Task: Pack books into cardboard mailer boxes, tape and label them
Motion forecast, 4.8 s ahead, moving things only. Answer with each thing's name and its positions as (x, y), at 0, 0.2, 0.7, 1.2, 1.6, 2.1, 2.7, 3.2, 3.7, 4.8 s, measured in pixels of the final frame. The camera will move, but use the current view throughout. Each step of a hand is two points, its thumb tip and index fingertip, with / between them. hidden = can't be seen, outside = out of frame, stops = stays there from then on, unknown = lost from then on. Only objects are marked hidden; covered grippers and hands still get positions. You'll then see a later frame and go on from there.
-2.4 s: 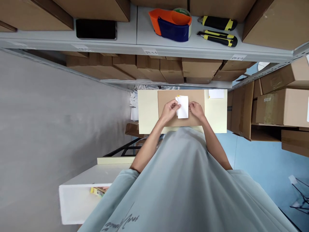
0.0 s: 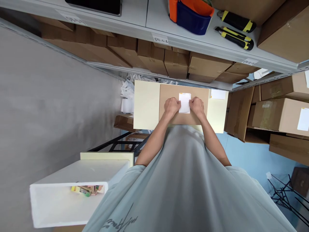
white shipping label: (184, 103) (184, 103) (184, 104) (184, 103) (185, 103) (184, 103) (184, 104) (184, 104) (188, 114) (266, 157)
taped cardboard mailer box: (184, 104) (184, 104) (184, 104) (184, 104) (184, 104) (184, 104) (184, 104) (183, 108) (185, 116) (268, 145)
left hand: (181, 102)/(179, 105) (181, 102)/(179, 105) (184, 106)/(185, 96) (183, 111)/(185, 97) (183, 112)/(182, 96) (181, 110)/(182, 98) (181, 112)/(182, 101) (162, 119)/(156, 110) (165, 128)/(162, 115) (240, 151)/(241, 146)
right hand: (190, 101)/(189, 103) (190, 101)/(190, 103) (183, 106)/(183, 95) (185, 109)/(187, 97) (184, 111)/(189, 95) (185, 110)/(187, 98) (185, 110)/(186, 100) (204, 121)/(209, 116) (204, 140)/(205, 131) (269, 165)/(268, 160)

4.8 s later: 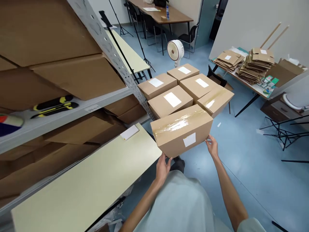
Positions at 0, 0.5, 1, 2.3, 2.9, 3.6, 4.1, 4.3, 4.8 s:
white shipping label: (190, 140) (192, 130) (194, 127) (194, 134) hidden hidden hidden hidden hidden
taped cardboard mailer box: (182, 130) (183, 123) (186, 120) (187, 125) hidden hidden hidden hidden hidden
left hand: (170, 158)/(168, 152) (175, 148)/(175, 148) unknown
right hand: (205, 139)/(205, 135) (204, 126)/(205, 123) (205, 122)/(209, 120) (181, 153)/(185, 146) outside unknown

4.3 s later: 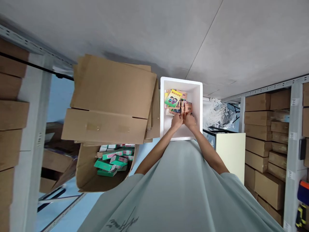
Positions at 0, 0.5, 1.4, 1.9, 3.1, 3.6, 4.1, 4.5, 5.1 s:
white and pink book titled Beautiful: hidden hidden hidden hidden hidden hidden (174, 113) (172, 113) (209, 122)
yellow and green cartoon book: (173, 99) (173, 99) (173, 99) (173, 99) (173, 99) (173, 99) (173, 99) (186, 100) (199, 100)
salmon-pink picture book: (188, 108) (189, 109) (190, 110) (192, 110) (195, 108) (189, 111) (191, 111) (191, 112) hidden
thin pink picture book: (182, 107) (183, 108) (179, 110) (185, 111) (188, 110) (186, 111) (189, 111) hidden hidden
left hand: (180, 116)/(182, 117) (185, 114)/(185, 114) (180, 116)/(179, 114) (186, 116)/(185, 116) (188, 117)/(186, 116) (183, 126)/(182, 124) (176, 109)/(177, 113) (168, 124)/(165, 125) (192, 131)/(191, 125)
right hand: (182, 117)/(189, 113) (190, 115)/(193, 107) (187, 113)/(189, 112) (190, 115)/(189, 116) (195, 115)/(193, 104) (183, 114)/(185, 111) (190, 115)/(190, 109) (189, 115)/(190, 110) (223, 129)/(217, 121)

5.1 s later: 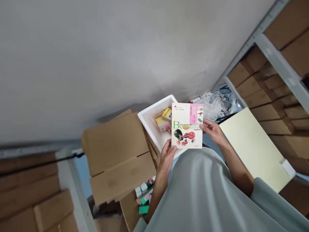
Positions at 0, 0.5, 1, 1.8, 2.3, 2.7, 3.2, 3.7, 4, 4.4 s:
white and pink book titled Beautiful: (187, 126) (257, 147) (299, 164) outside outside outside outside outside outside outside
left hand: (176, 144)/(176, 137) (248, 142)/(244, 140) (301, 164)/(288, 159) outside outside/(301, 136) (307, 137)/outside outside/(306, 123) outside outside outside
right hand: (200, 126)/(195, 120) (276, 158)/(265, 147) outside/(297, 164) outside outside outside/(307, 132) outside outside outside outside

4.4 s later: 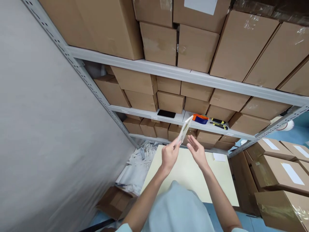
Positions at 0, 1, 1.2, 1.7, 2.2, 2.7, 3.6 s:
white and pink book titled Beautiful: (185, 131) (180, 129) (192, 128) (188, 132) (190, 128) (190, 128) (185, 137)
left hand: (182, 143)/(183, 138) (179, 137)/(180, 138) (189, 146)/(190, 142) (180, 136)/(182, 137) (187, 137)/(186, 130) (180, 131)/(179, 129) (176, 135)/(176, 135)
right hand: (187, 144)/(188, 135) (193, 140)/(192, 133) (186, 140)/(186, 136) (194, 135)/(193, 132) (193, 133)/(190, 131) (196, 134)/(195, 132) (196, 138)/(194, 142)

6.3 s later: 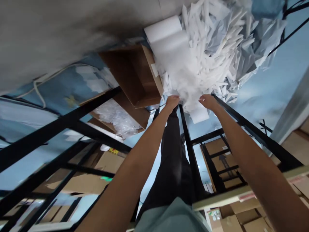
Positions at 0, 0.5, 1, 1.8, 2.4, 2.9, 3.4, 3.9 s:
white foam wrap sheet: (182, 76) (182, 75) (179, 81) (204, 108) outside outside outside outside
right hand: (198, 100)/(198, 100) (194, 93)/(196, 89) (195, 93)/(198, 92) unknown

